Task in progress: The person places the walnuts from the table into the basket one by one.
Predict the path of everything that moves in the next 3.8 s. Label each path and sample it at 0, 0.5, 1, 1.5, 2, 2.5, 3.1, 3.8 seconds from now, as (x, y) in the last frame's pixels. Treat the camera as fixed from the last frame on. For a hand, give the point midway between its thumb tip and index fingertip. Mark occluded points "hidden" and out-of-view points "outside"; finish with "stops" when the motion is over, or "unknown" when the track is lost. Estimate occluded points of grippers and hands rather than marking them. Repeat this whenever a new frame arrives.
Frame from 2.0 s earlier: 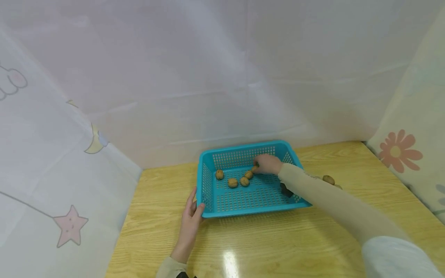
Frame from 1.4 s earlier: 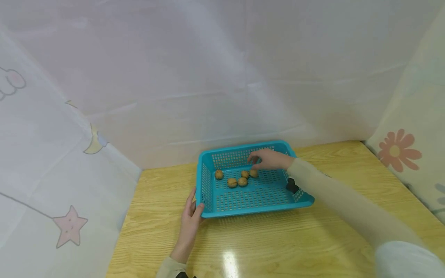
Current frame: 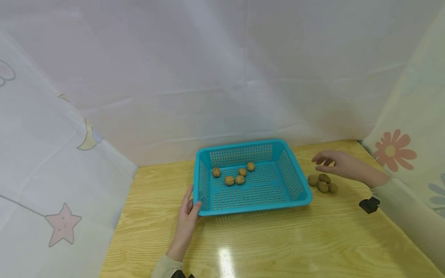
walnut: (325, 178) (325, 178) (324, 177) (324, 178) (324, 173) (315, 164) (294, 154) (264, 154)
right hand: (319, 167) (331, 176) (328, 177) (328, 177) (327, 173) (318, 166) (297, 155) (268, 156)

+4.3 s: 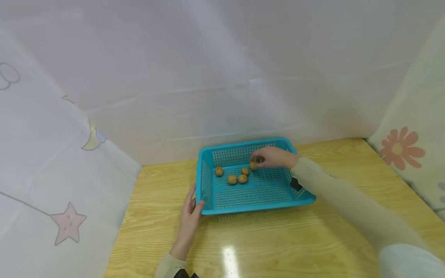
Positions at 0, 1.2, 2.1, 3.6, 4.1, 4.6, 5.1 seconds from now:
walnut: (254, 164) (256, 177) stops
walnut: hidden hidden (326, 186) (326, 186) (327, 186) (326, 177) (309, 168)
right hand: (257, 165) (264, 163) (305, 163) (331, 186) (331, 185) (330, 177) (312, 170)

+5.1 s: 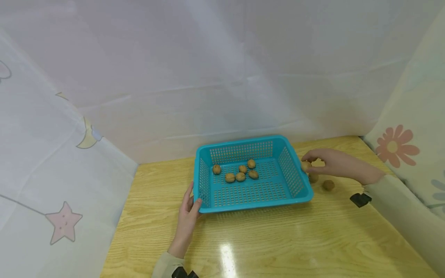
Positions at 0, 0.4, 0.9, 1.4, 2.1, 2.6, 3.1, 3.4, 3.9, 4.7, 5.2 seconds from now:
walnut: (306, 166) (281, 162) (249, 169) (239, 183) (238, 194) stops
right hand: (310, 168) (284, 165) (252, 171) (241, 186) (243, 187) (253, 175) (281, 166) (302, 163) (318, 171) (315, 176) (319, 171)

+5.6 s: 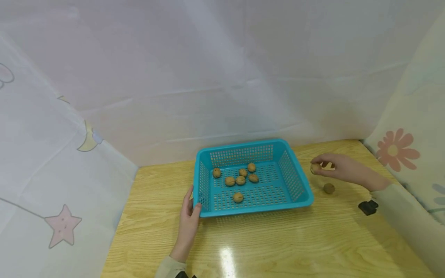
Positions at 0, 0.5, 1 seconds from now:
walnut: (316, 168) (303, 157) (276, 153)
right hand: (319, 169) (306, 158) (279, 154)

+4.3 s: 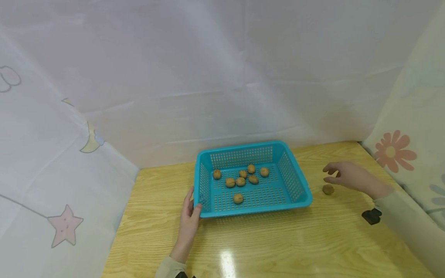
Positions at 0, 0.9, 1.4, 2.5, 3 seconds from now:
walnut: (328, 189) (327, 191) (326, 191) (313, 163) (286, 151)
right hand: (330, 178) (331, 192) (330, 191) (317, 165) (289, 153)

